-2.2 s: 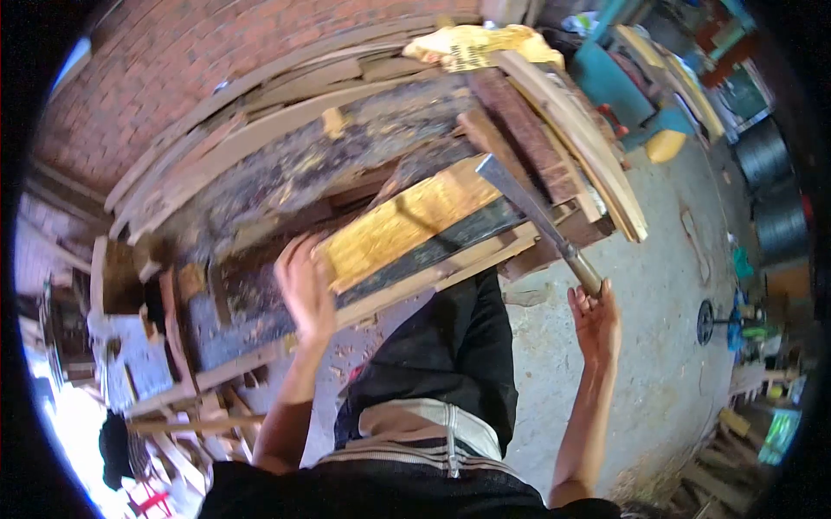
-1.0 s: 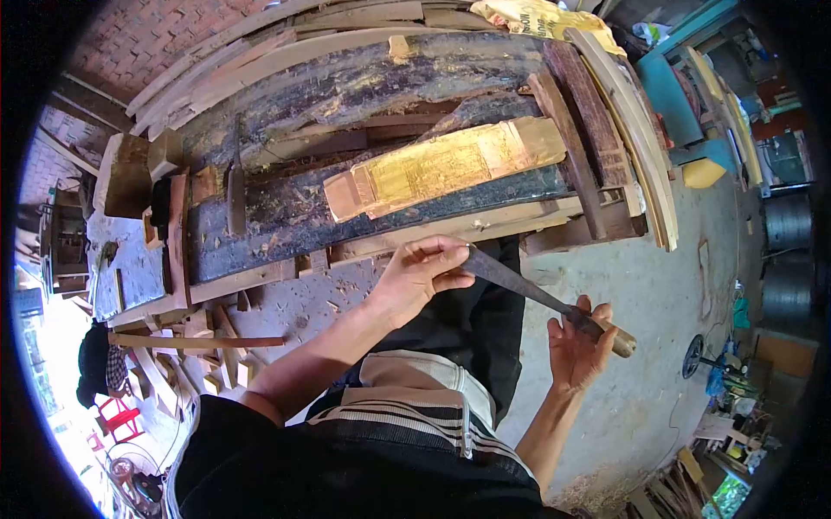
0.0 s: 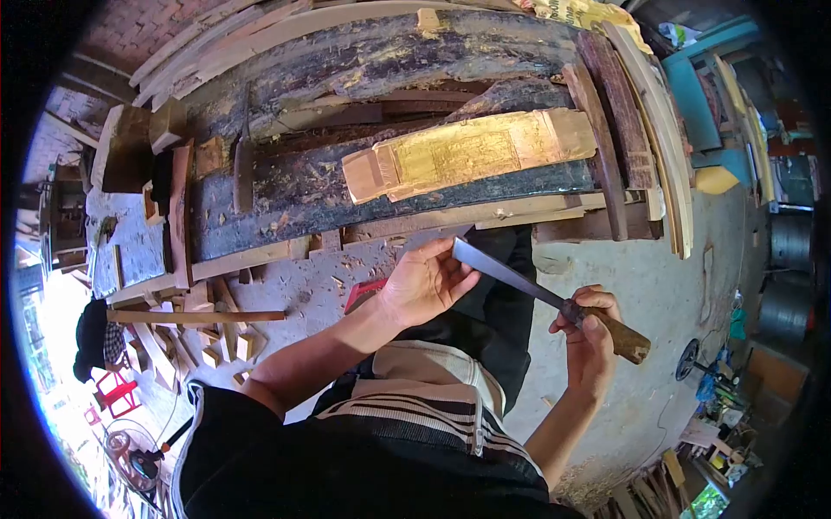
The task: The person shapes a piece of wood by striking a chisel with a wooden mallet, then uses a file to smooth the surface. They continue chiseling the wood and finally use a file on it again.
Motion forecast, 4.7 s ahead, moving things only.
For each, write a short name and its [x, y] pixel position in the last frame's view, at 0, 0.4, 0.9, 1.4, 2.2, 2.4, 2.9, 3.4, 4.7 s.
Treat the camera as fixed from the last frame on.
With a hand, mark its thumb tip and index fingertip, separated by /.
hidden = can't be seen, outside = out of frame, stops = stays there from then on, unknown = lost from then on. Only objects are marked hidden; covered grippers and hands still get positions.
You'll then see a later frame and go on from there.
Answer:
wide chisel with brown wooden handle: [556, 301] [586, 337] [401, 140] [405, 119] [402, 106] [400, 104] [414, 94] [436, 90] [375, 126]
wooden club mallet: [600, 145] [600, 145] [600, 145] [600, 145] [611, 143] [659, 197] [646, 278] [576, 252] [547, 231]
left hand: [446, 237]/[458, 242] [510, 292]/[527, 242] [478, 123]/[481, 103] [407, 60]/[407, 69] [458, 78]/[445, 81] [458, 77]/[444, 80] [464, 62]/[458, 70] [489, 70]/[476, 66] [413, 75]/[404, 86]
right hand: [593, 318]/[580, 300] [565, 337]/[577, 322] [570, 286]/[580, 254] [569, 286]/[572, 272] [612, 186]/[628, 171] [631, 231]/[632, 219] [624, 294]/[621, 266] [558, 276]/[577, 229] [540, 248]/[561, 204]

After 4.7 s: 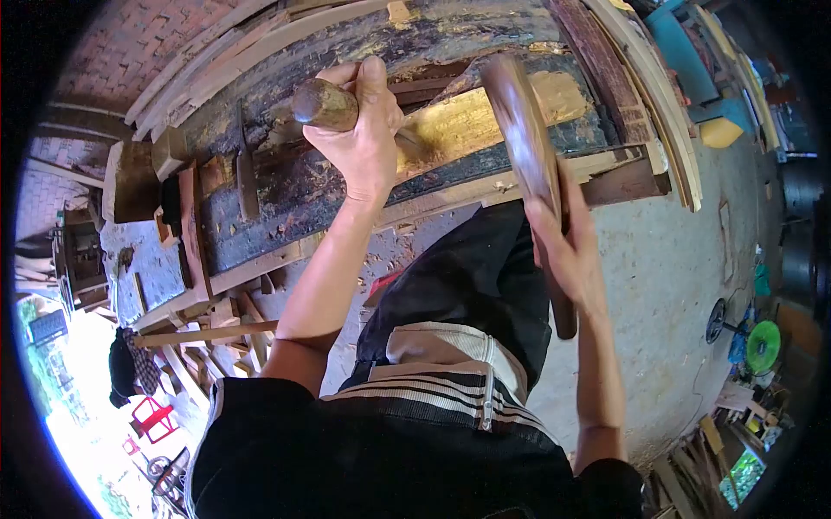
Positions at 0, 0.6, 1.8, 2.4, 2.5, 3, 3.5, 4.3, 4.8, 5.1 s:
wide chisel with brown wooden handle: [345, 114] hidden [373, 141] [381, 130] [378, 163] [370, 126] [495, 101] [588, 97] stops
wooden club mallet: [535, 188] [389, 117] [411, 128] [558, 141] [542, 63] [565, 202] [595, 246] [571, 227] [553, 231] [559, 229]
long dark flat chisel: hidden hidden hidden hidden hidden hidden hidden [186, 266] [184, 265] [150, 266]
left hand: [370, 62]/[366, 74] [385, 102]/[328, 76] [417, 114]/[381, 108] [421, 90]/[410, 101] [458, 137]/[424, 97] [404, 68]/[393, 76] [615, 128]/[628, 120] [176, 265]/[165, 264] [191, 265]/[188, 274] [146, 279]/[145, 281]
right hand: [530, 206]/[549, 163] [423, 181]/[414, 72] [485, 219]/[488, 89] [558, 218]/[596, 129] [569, 249]/[689, 83] [558, 233]/[577, 202] [587, 261]/[599, 244] [560, 244]/[578, 222] [545, 249]/[564, 222] [550, 253]/[569, 229]

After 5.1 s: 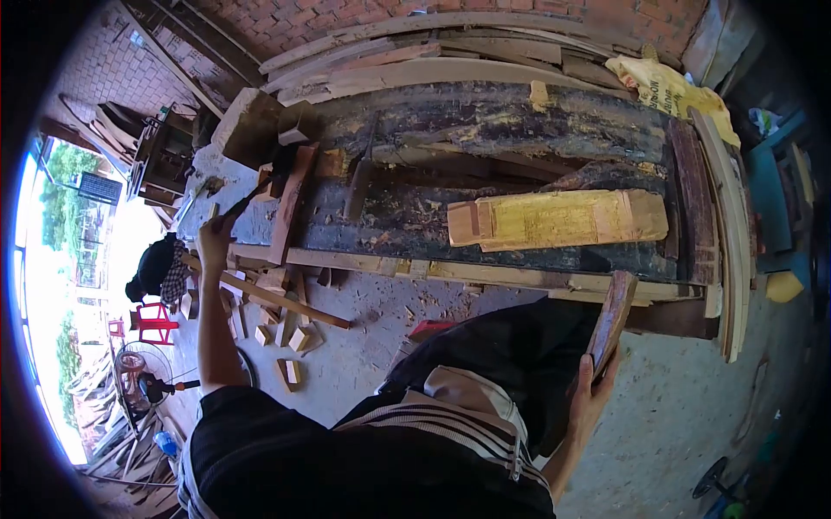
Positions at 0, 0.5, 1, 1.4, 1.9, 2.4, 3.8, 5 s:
wide chisel with brown wooden handle: [673, 227] [673, 227] [673, 227] [673, 227] [673, 227] [673, 227] [733, 132] [490, 161]
wooden club mallet: [604, 340] [603, 339] [603, 363] [604, 351] [601, 350] [601, 340] [634, 391] [607, 369]
long dark flat chisel: [240, 208] [228, 201] [425, 125] [430, 133] [355, 152] hidden hidden [322, 182]
left hand: [230, 216]/[228, 217] [155, 166]/[175, 156] [349, 66]/[374, 74] [353, 68]/[381, 72] [402, 174]/[403, 163] [303, 194]/[323, 186] [754, 155]/[759, 123] [464, 94]/[470, 104]
right hand: [587, 358]/[612, 344] [587, 356]/[610, 340] [588, 373]/[615, 359] [588, 366]/[613, 352] [590, 362]/[616, 349] [580, 364]/[614, 348] [621, 398]/[639, 393] [594, 374]/[621, 365]

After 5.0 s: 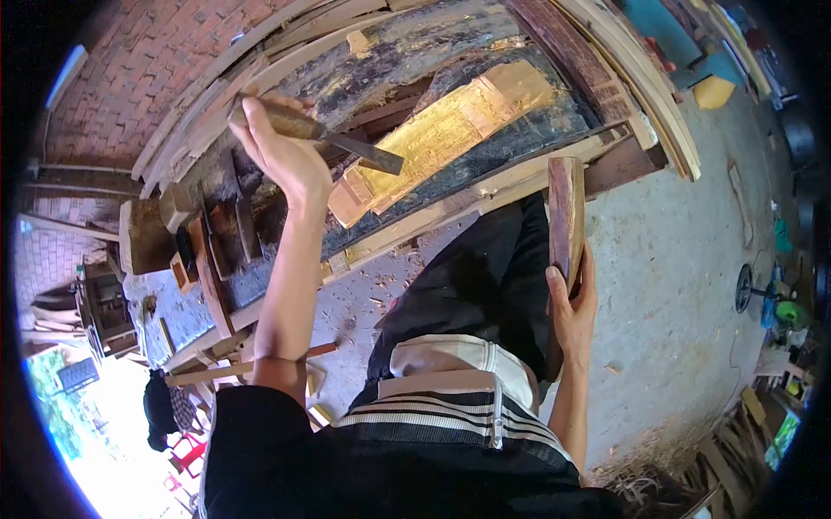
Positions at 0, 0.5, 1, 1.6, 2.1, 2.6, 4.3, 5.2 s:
wide chisel with brown wooden handle: [316, 134] [310, 162] [311, 159] [336, 121] [335, 128] [334, 136] [450, 125] [443, 66]
wooden club mallet: [564, 253] [567, 247] [575, 244] [534, 179] [283, 78] [462, 123] [516, 104] [534, 31]
left hand: [244, 97]/[261, 99] [234, 132]/[252, 146] [233, 129]/[257, 145] [368, 84]/[359, 109] [383, 120]/[353, 115] [334, 87]/[349, 114] [511, 121]/[504, 94] [483, 58]/[466, 53]
right hand: [551, 266]/[578, 241] [555, 268]/[581, 246] [563, 264]/[588, 245] [530, 224]/[559, 170] [329, 176]/[313, 62] [475, 178]/[501, 82] [531, 172]/[559, 62] [507, 286]/[467, 368]

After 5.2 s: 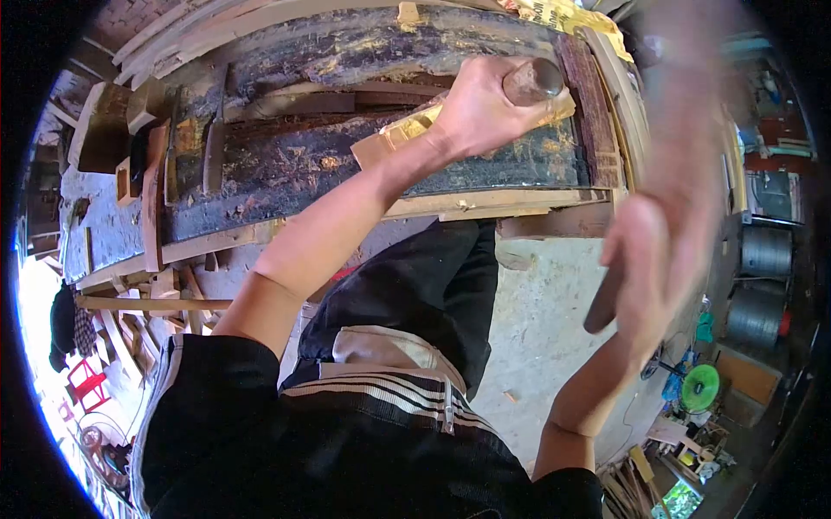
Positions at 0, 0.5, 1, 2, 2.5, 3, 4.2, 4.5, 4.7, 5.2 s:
wide chisel with brown wooden handle: [519, 88] [495, 66] [515, 94] [466, 56] [427, 59] [481, 111] [503, 106] [195, 132] hidden hidden
wooden club mallet: [669, 149] [576, 123] [681, 148] [562, 114] [573, 171] [557, 128] [550, 302] [540, 282] [538, 280] [539, 288]
narrow chisel with dark wooden handle: [216, 139] [216, 139] [216, 139] [216, 139] [216, 139] [216, 139] [216, 139] [216, 139] [216, 139] [218, 113]
left hand: [560, 103]/[541, 88] [531, 82]/[524, 74] [531, 118]/[525, 106] [523, 73]/[510, 73] [474, 44]/[467, 61] [516, 118]/[516, 107] [510, 138]/[538, 135] [216, 133]/[235, 114] [185, 167]/[200, 145] [230, 127]/[229, 100]
right hand: [536, 315]/[528, 385] [563, 161]/[615, 84] [640, 174]/[688, 84] [579, 162]/[625, 94] [557, 200]/[602, 140] [558, 220]/[611, 142] [545, 304]/[559, 295] [533, 286]/[550, 274] [526, 288]/[546, 273] [527, 296]/[548, 282]

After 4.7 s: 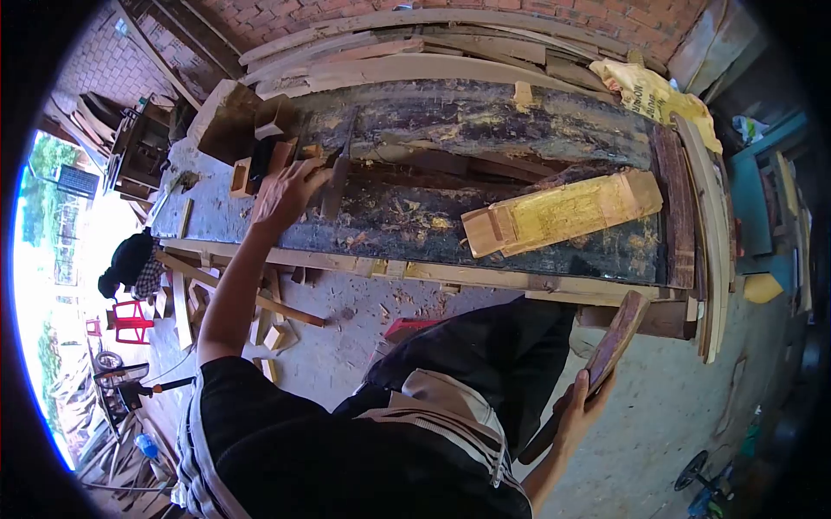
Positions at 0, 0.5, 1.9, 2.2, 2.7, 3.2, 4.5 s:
wooden club mallet: [599, 367] [597, 374] [598, 382] [597, 381] [597, 388] [609, 346] [657, 296]
narrow chisel with dark wooden handle: [338, 173] [353, 157] [612, 181] [621, 187] [617, 178] [614, 169] [612, 243]
left hand: [308, 187]/[325, 174] [359, 169]/[362, 145] [637, 154]/[614, 154] [642, 162]/[625, 145] [653, 161]/[626, 162] [646, 173]/[630, 154] [574, 142]/[555, 158]
right hand: [586, 372]/[608, 362] [584, 380]/[607, 370] [587, 385]/[611, 377] [584, 385]/[608, 376] [583, 388]/[607, 379] [593, 357]/[624, 338] [640, 324]/[680, 282]

